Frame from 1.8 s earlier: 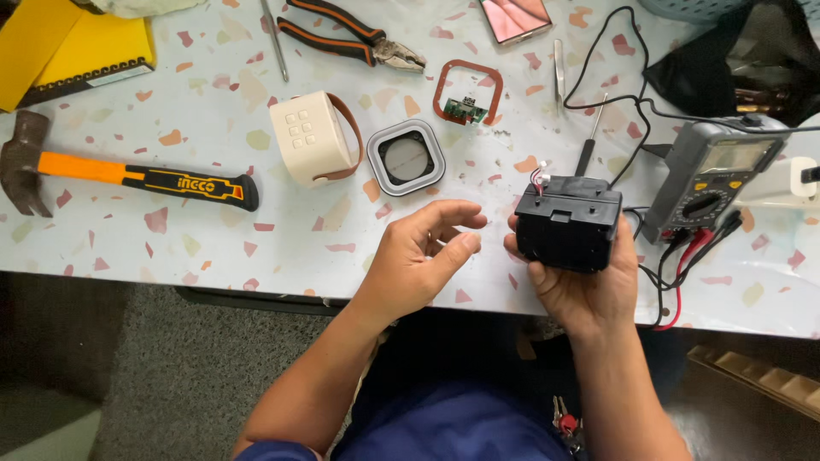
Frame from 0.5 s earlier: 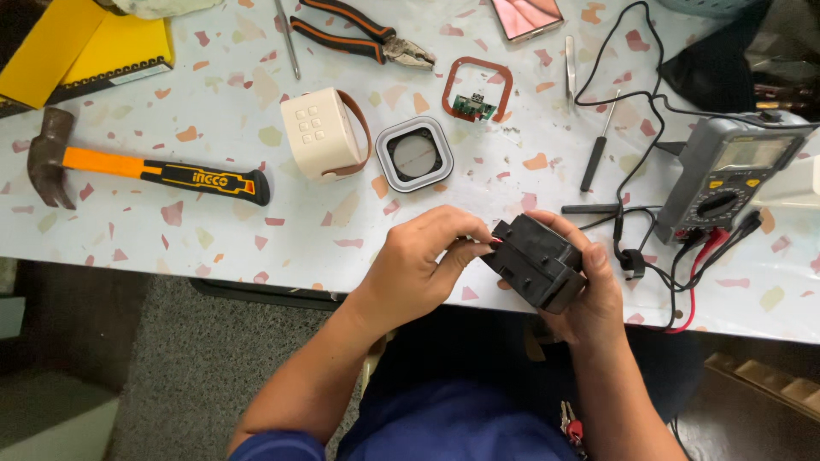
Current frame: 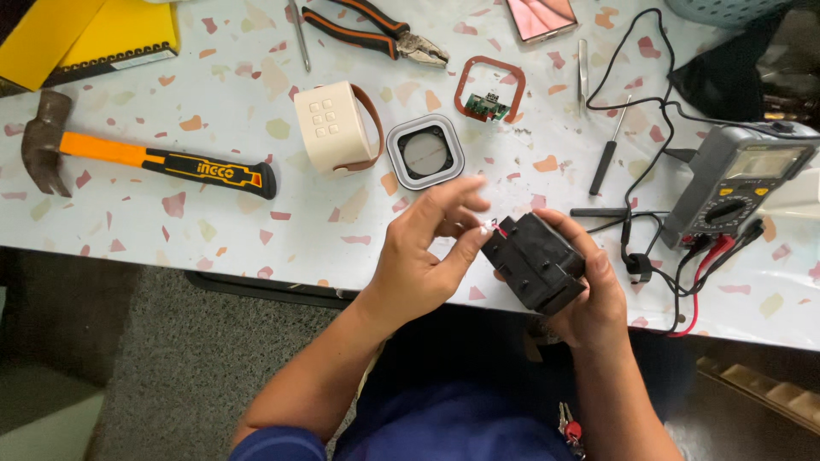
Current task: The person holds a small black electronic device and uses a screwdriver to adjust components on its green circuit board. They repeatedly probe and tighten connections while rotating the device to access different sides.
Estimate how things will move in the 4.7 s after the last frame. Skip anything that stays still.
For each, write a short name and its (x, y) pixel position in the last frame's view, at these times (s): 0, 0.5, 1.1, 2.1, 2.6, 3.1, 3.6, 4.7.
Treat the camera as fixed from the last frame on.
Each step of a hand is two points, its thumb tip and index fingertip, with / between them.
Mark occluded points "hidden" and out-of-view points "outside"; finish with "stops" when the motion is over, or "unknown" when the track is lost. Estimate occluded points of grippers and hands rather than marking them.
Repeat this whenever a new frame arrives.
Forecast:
black speaker module: (534, 262) (502, 244) (485, 229) (461, 221) (456, 226) (448, 222) (436, 212) (513, 232)
green circuit board with red ring: (487, 106) (487, 106) (487, 106) (487, 106) (487, 106) (484, 106) (508, 100) (616, 280)
left hand: (484, 230)/(483, 192) (506, 301)/(485, 194) (473, 277)/(470, 176) (478, 249)/(445, 173) (475, 274)/(448, 186) (442, 230)/(438, 186) (434, 234)/(427, 175) (523, 278)/(500, 197)
right hand: (600, 259)/(537, 213) (562, 275)/(543, 202) (506, 261)/(519, 210) (507, 273)/(525, 213) (545, 121)/(533, 103) (505, 120)/(504, 103) (520, 109)/(524, 99) (646, 252)/(614, 253)

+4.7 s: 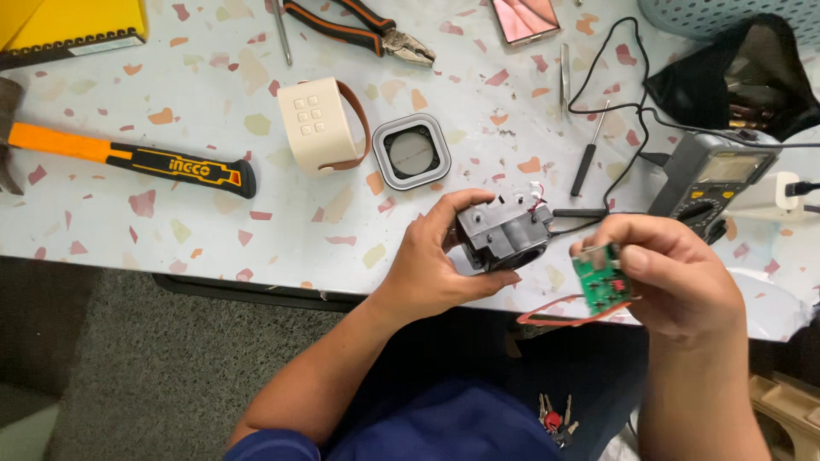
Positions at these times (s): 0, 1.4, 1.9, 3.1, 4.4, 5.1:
black speaker module: (504, 233) (490, 226) (490, 237) (489, 255) (495, 251) (498, 251)
green circuit board with red ring: (602, 280) (520, 229) (510, 235) (483, 254) (487, 247) (488, 248)
left hand: (513, 279)/(491, 199) (530, 275)/(468, 216) (480, 276)/(470, 179) (480, 285)/(474, 217) (492, 290)/(481, 210) (487, 290)/(483, 210)
right hand: (632, 254)/(600, 254) (529, 255)/(528, 209) (531, 264)/(515, 215) (511, 279)/(502, 220) (509, 274)/(506, 210) (505, 272)/(506, 237)

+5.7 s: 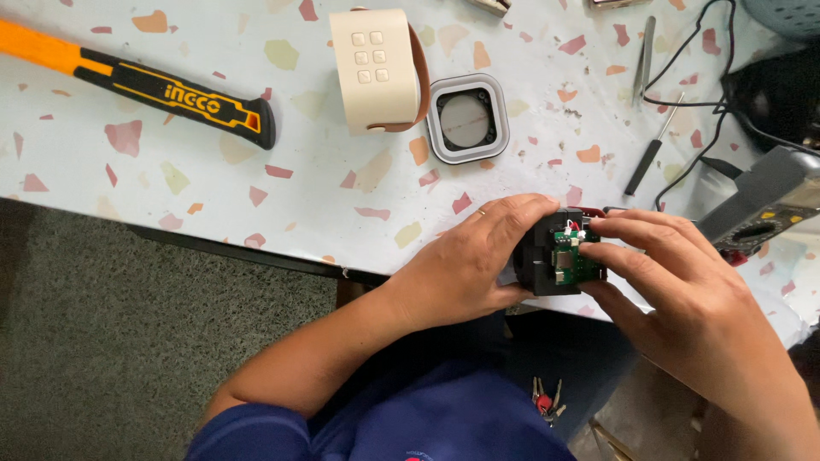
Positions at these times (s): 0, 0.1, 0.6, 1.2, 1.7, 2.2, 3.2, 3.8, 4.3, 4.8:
black speaker module: (557, 254) (557, 253) (556, 252) (556, 251) (557, 251) (561, 253) (573, 240) (570, 241) (541, 238) (544, 235)
green circuit board with red ring: (577, 257) (580, 258) (572, 254) (569, 254) (571, 255) (569, 256) (554, 225) (556, 229) (544, 239) (548, 235)
left hand: (539, 289)/(555, 207) (542, 290)/(555, 207) (541, 293)/(557, 207) (542, 293)/(558, 206) (547, 294)/(560, 205) (542, 294)/(562, 206) (542, 290)/(558, 238) (541, 295)/(558, 237) (520, 273)/(554, 251) (523, 267)/(558, 248)
right hand: (587, 280)/(587, 250) (589, 281)/(590, 250) (585, 275)/(581, 239) (578, 276)/(577, 238) (581, 274)/(580, 239) (578, 272)/(578, 237) (682, 239)/(675, 187) (573, 290)/(627, 194) (546, 269)/(574, 196) (539, 272)/(577, 198)

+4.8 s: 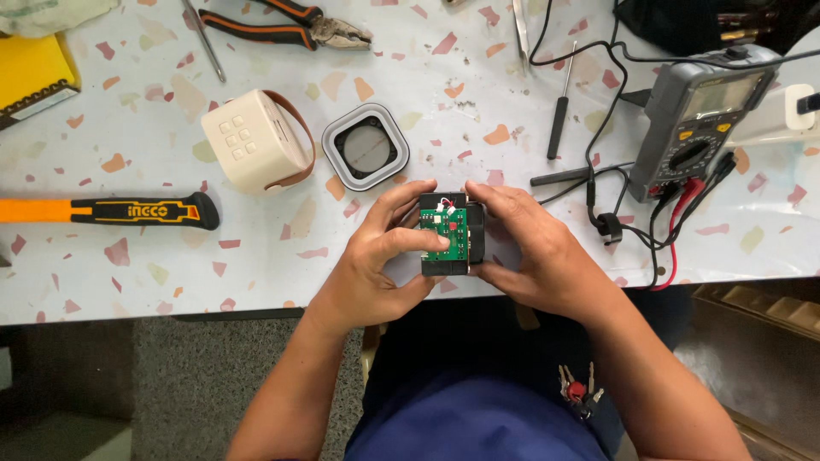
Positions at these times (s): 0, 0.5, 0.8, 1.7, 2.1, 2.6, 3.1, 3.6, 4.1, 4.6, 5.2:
small black screwdriver: (561, 111) (561, 111) (561, 111) (555, 126) (571, 104) (567, 66) (511, 68) (549, 89) (525, 108) (516, 129) (524, 122)
right hand: (475, 266)/(473, 189) (477, 268)/(490, 193) (482, 256)/(488, 196) (544, 134)/(553, 127) (563, 132)/(561, 88) (524, 71)/(534, 58) (501, 91)/(491, 84) (494, 103)/(497, 96) (483, 117)/(485, 112) (480, 121)/(478, 127) (479, 120)/(479, 119)

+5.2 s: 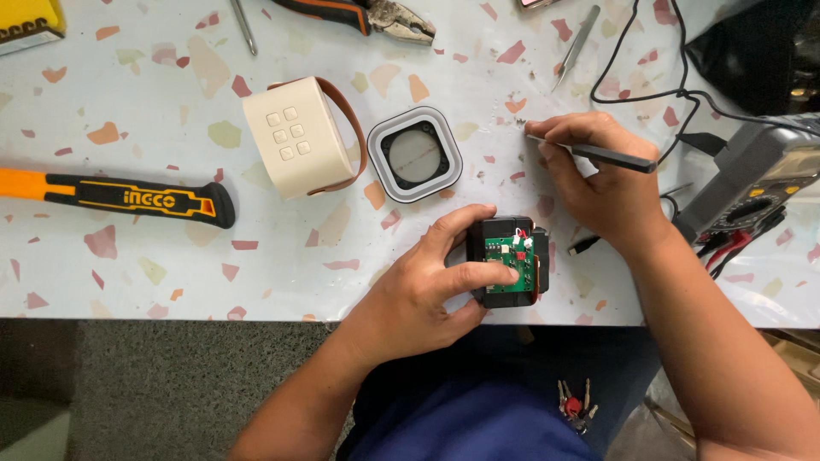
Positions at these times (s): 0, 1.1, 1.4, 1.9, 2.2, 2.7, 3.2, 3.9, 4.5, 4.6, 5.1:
small black screwdriver: (600, 154) (607, 140) (657, 136) (665, 225) (648, 244) (610, 258) (604, 234) (617, 246) (615, 232) stops
right hand: (548, 142)/(550, 142) (554, 134)/(559, 138) (567, 154)/(585, 148) (571, 239)/(588, 227) (562, 244)/(571, 240) (549, 250)/(552, 236) (547, 239)/(707, 210) (599, 251)/(642, 204) (600, 252)/(635, 193) (604, 237)/(636, 185) (625, 230)/(668, 174)

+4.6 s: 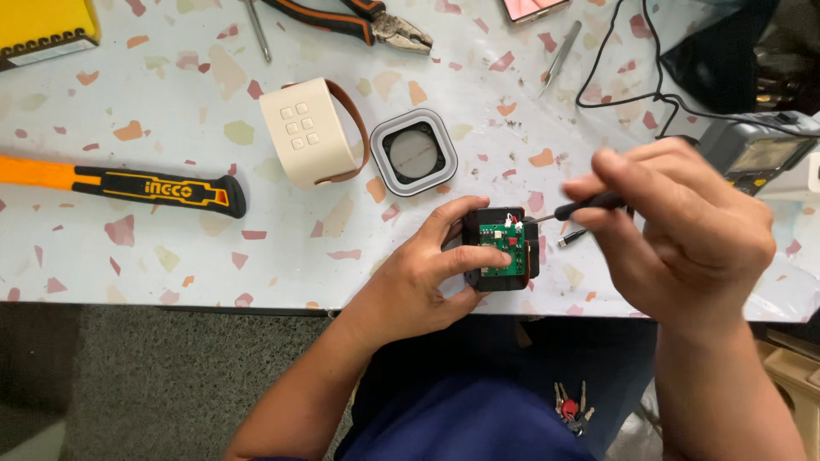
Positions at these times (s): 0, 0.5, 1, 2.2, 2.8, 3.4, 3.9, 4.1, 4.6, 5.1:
small black screwdriver: (587, 205) (588, 210) (600, 210) (556, 206) (562, 203) (560, 210) stops
right hand: (579, 211)/(603, 160) (600, 208)/(632, 153) (615, 210)/(654, 157) (527, 226)/(521, 214) (521, 222)/(527, 226) (518, 223)/(519, 225) (517, 227)/(513, 221) stops

